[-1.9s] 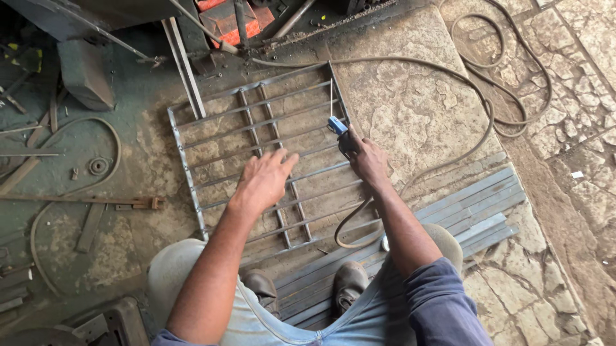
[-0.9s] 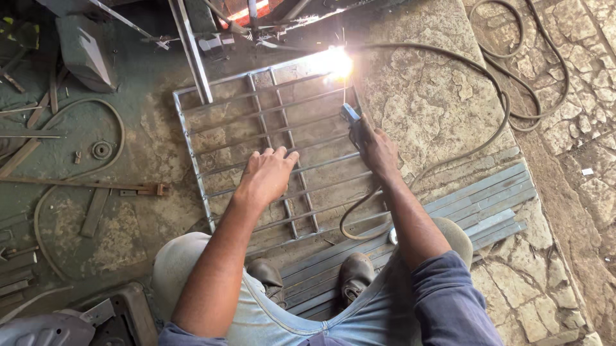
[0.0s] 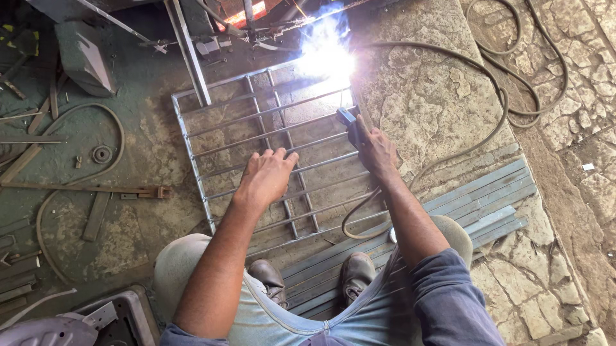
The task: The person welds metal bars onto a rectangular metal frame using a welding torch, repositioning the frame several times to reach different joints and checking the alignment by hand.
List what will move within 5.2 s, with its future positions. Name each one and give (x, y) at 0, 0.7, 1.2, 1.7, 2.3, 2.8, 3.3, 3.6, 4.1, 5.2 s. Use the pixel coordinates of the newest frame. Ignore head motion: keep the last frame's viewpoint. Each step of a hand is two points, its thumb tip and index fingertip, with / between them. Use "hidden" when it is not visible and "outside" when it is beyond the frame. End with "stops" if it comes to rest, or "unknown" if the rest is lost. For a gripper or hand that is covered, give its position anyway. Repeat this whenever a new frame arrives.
blue and black welding electrode holder: (351, 126) (352, 128) (351, 127) (350, 126) (345, 129) (352, 151) stops
left hand: (279, 175)/(293, 157) (279, 173)/(293, 157) (278, 175)/(293, 155) (277, 176)/(292, 157) (278, 171)/(292, 152) (288, 166)/(299, 150) stops
right hand: (363, 140)/(358, 114) (363, 142)/(358, 115) (363, 139)/(358, 114) (362, 138)/(357, 114) (355, 152)/(356, 119) (360, 173)/(362, 143) (361, 163)/(364, 136) stops

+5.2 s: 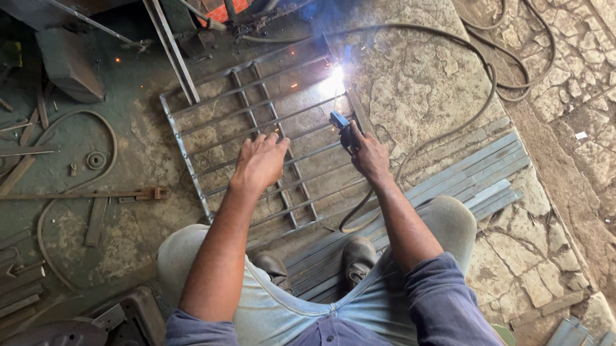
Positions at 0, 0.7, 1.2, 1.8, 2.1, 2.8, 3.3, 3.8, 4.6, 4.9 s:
blue and black welding electrode holder: (344, 130) (342, 127) (342, 127) (343, 145) (344, 141) stops
right hand: (354, 146)/(353, 118) (355, 145)/(351, 117) (355, 146)/(351, 117) (353, 165)/(352, 135) (354, 164)/(352, 133) (359, 156)/(356, 132) stops

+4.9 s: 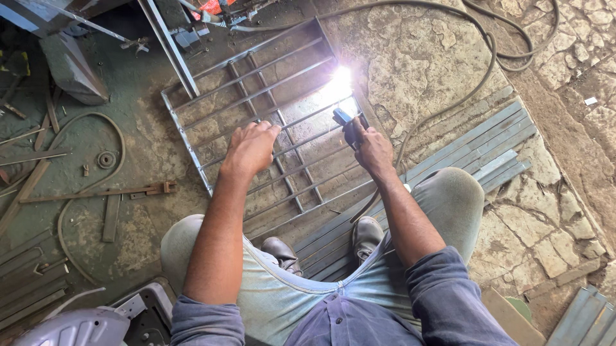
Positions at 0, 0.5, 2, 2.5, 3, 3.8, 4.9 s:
blue and black welding electrode holder: (347, 126) (343, 122) (560, 129) (394, 161) (372, 157) stops
left hand: (263, 147)/(276, 128) (257, 151)/(274, 131) (290, 164)/(291, 144) (295, 165)/(298, 137) (288, 172)/(302, 149) (288, 176)/(298, 154) (284, 176)/(297, 155)
right hand: (363, 146)/(356, 116) (355, 142)/(351, 112) (552, 170)/(584, 143) (395, 179)/(400, 154) (381, 179)/(379, 151) (382, 178)/(380, 153) (381, 173)/(377, 150)

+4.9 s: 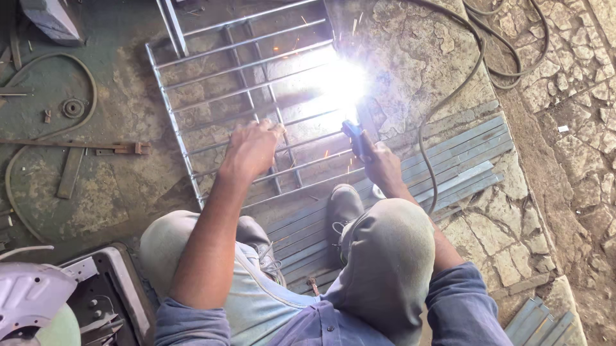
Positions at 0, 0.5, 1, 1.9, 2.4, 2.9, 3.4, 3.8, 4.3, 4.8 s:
blue and black welding electrode holder: (356, 138) (355, 137) (354, 137) (365, 157) (366, 155) (374, 155) (363, 156) stops
right hand: (364, 154)/(363, 130) (363, 157)/(364, 129) (363, 153)/(362, 128) (374, 178)/(373, 149) (373, 176)/(376, 150) (381, 177)/(387, 152) (372, 177)/(372, 150) (373, 179)/(372, 150) (370, 175)/(369, 157) (369, 178)/(370, 150)

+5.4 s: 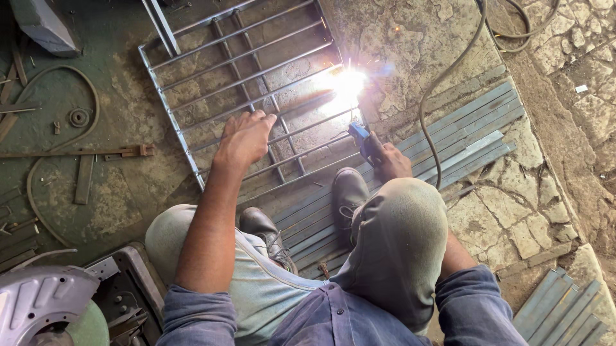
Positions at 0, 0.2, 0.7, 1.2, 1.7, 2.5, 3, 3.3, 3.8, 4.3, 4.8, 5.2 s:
blue and black welding electrode holder: (363, 140) (363, 140) (363, 138) (363, 139) (364, 138) (375, 152) stops
right hand: (375, 161)/(372, 131) (374, 161)/(372, 132) (377, 162)/(372, 132) (375, 160)/(372, 131) (372, 160)/(372, 131) (385, 172)/(384, 145) (384, 170)/(383, 144) (382, 172)/(381, 146) (383, 171)/(383, 160) (381, 171)/(383, 144) stops

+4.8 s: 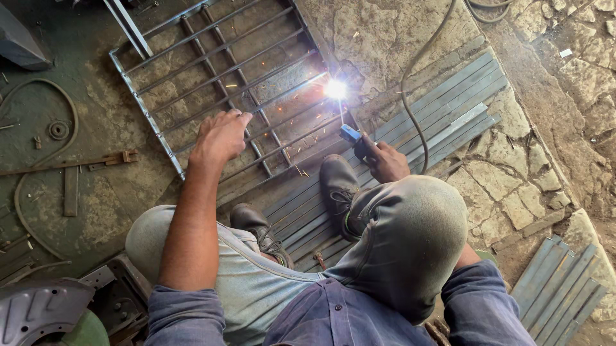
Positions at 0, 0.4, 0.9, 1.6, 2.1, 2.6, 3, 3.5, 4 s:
blue and black welding electrode holder: (357, 142) (358, 142) (358, 142) (366, 151) stops
right hand: (366, 161)/(364, 135) (368, 162)/(365, 135) (371, 165)/(366, 133) (380, 171)/(374, 147) (382, 176)/(377, 149) (381, 175)/(377, 149) (379, 175)/(377, 149) (374, 181)/(374, 157) (383, 174)/(374, 146)

